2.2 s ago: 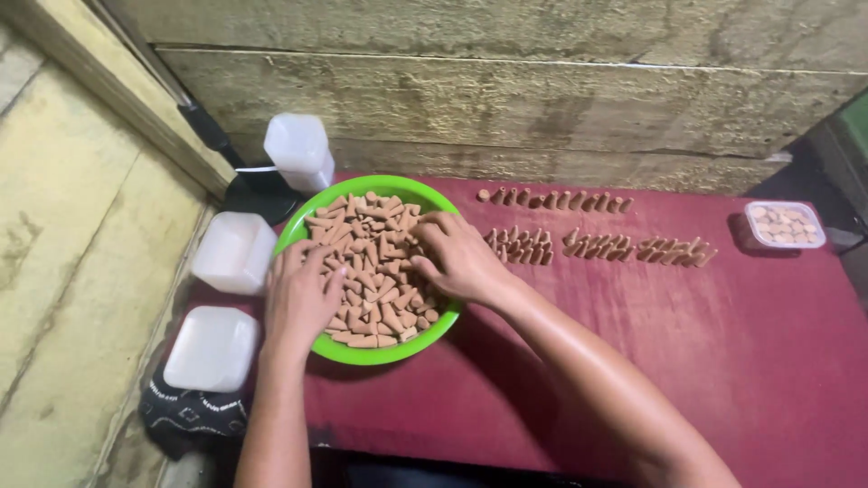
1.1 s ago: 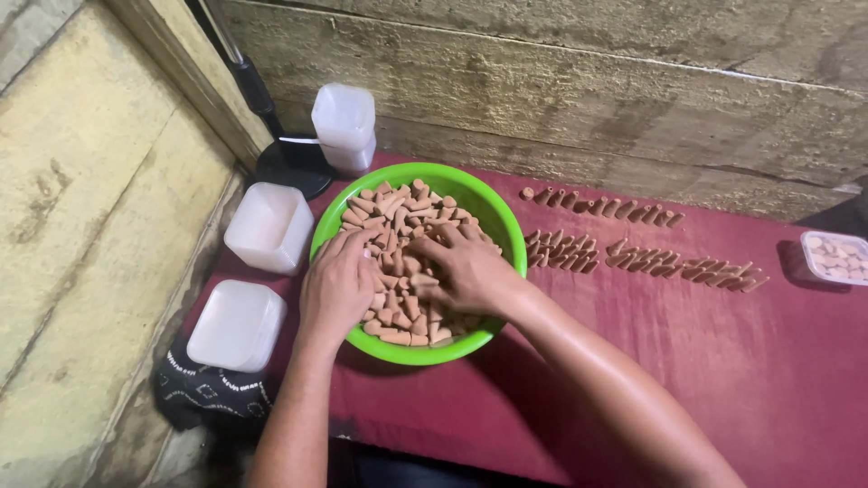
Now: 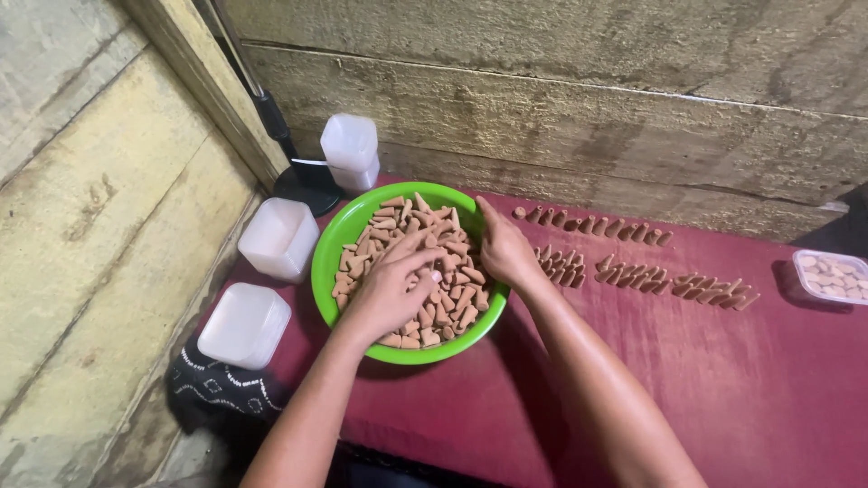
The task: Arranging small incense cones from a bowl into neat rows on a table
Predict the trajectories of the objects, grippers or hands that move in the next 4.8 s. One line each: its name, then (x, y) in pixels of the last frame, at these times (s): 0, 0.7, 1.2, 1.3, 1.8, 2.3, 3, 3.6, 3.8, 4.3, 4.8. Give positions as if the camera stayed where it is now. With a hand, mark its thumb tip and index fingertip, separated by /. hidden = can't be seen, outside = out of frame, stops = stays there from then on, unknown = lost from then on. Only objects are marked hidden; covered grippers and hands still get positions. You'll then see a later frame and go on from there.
left hand: (432, 279)/(441, 237) (456, 311)/(460, 251) (412, 218)/(419, 204) (445, 237)/(447, 205) (423, 287)/(418, 287) (489, 306)/(487, 273) (416, 271)/(422, 245) (431, 265)/(422, 218) (450, 279)/(449, 250) (424, 316)/(438, 310) (352, 261)/(361, 232)
right hand: (486, 233)/(474, 200) (485, 230)/(475, 201) (485, 231)/(475, 200) (486, 232)/(473, 199) (485, 235)/(473, 199) (485, 227)/(474, 194) (483, 231)/(475, 197) (484, 233)/(475, 198) (484, 231)/(474, 198) (485, 234)/(475, 201) (447, 262)/(432, 234)

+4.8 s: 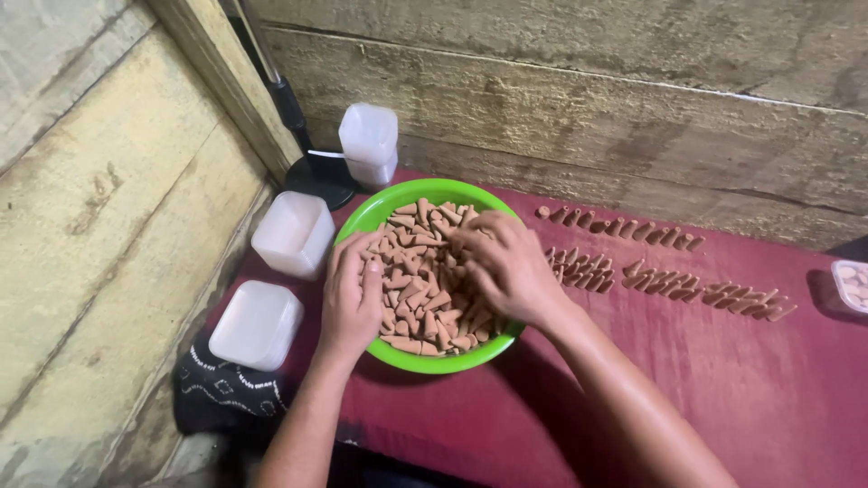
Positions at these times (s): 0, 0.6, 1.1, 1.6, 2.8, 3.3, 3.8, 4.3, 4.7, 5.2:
left hand: (371, 263)/(380, 232) (357, 258)/(376, 239) (387, 264)/(392, 249) (386, 270)/(394, 251) (458, 333)/(471, 312) (400, 246)/(411, 211) (459, 280)/(455, 242) (501, 329)/(497, 288) (429, 293)/(405, 256) (469, 272)/(467, 228)
right hand: (470, 265)/(455, 235) (412, 252)/(400, 215) (446, 261)/(442, 242) (445, 233)/(442, 231) (503, 246)/(505, 229) (497, 246)/(492, 243) stops

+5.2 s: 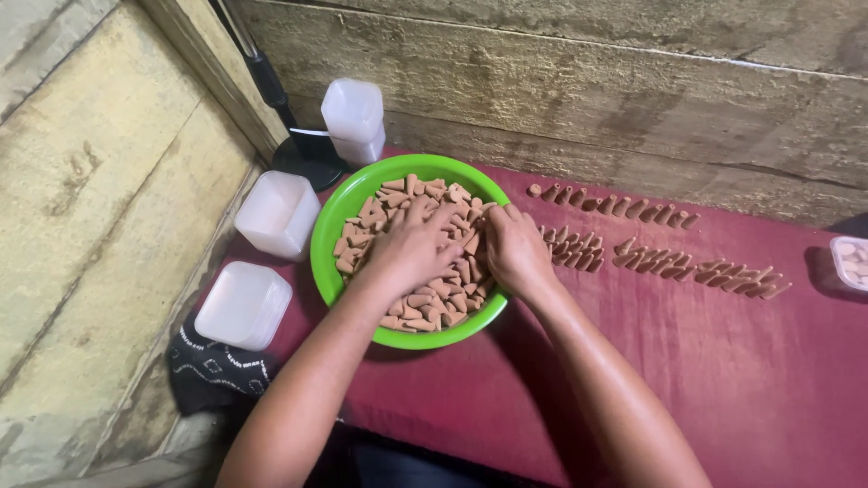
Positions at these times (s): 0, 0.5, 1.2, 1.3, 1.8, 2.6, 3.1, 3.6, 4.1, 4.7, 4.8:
small brown incense cone: hidden hidden hidden (395, 279) (505, 315) (627, 270) stops
small brown incense cone: hidden hidden (489, 225) (496, 235) (606, 330) (654, 285) (644, 275) (639, 274) (642, 274) (646, 272) (649, 271)
left hand: (457, 256)/(455, 212) (422, 232)/(432, 207) (404, 273)/(412, 261) (405, 289)/(408, 270) (510, 329)/(514, 311) (631, 277)/(630, 274) (622, 276)/(628, 261) (623, 279)/(626, 272) (617, 278)/(626, 259) (623, 276)/(625, 270) (624, 274)/(625, 269)
right hand: (487, 226)/(486, 227) (486, 229)/(487, 231) (489, 236)/(487, 228) (501, 246)/(495, 235) (601, 336)/(599, 328) (654, 294)/(656, 284) (643, 285)/(643, 280) (640, 281)/(640, 274) (645, 279)/(645, 275) (654, 270)/(658, 270) (657, 266)/(659, 271)

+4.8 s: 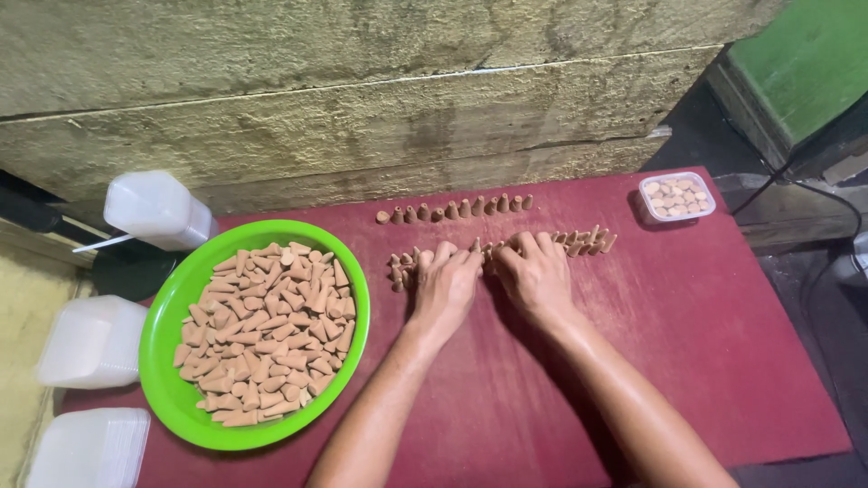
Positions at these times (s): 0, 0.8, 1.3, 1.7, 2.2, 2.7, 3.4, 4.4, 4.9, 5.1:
left hand: (479, 271)/(481, 264) (477, 268)/(481, 266) (474, 266)/(481, 263) (466, 274)/(468, 274) (396, 404)/(400, 399) (181, 433)/(205, 410) (183, 405)/(190, 362) (270, 294)/(254, 276) (159, 356)/(157, 350) (162, 358)/(162, 352)
right hand: (498, 258)/(502, 261) (496, 265)/(499, 261) (496, 266)/(500, 260) (507, 276)/(508, 270) (487, 322)/(470, 316) (352, 331)/(338, 320) (260, 365)/(256, 323) (327, 336)/(328, 335) (212, 418)/(184, 393) (221, 383)/(202, 363)

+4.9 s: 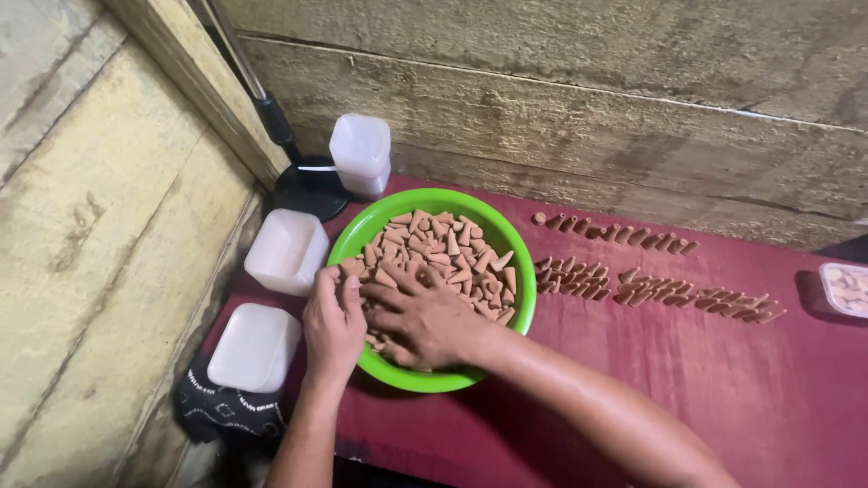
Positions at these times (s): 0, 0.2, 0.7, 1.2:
right hand: (385, 348)/(362, 317) (392, 319)/(376, 296) (469, 287)/(458, 269) (390, 327)/(370, 300)

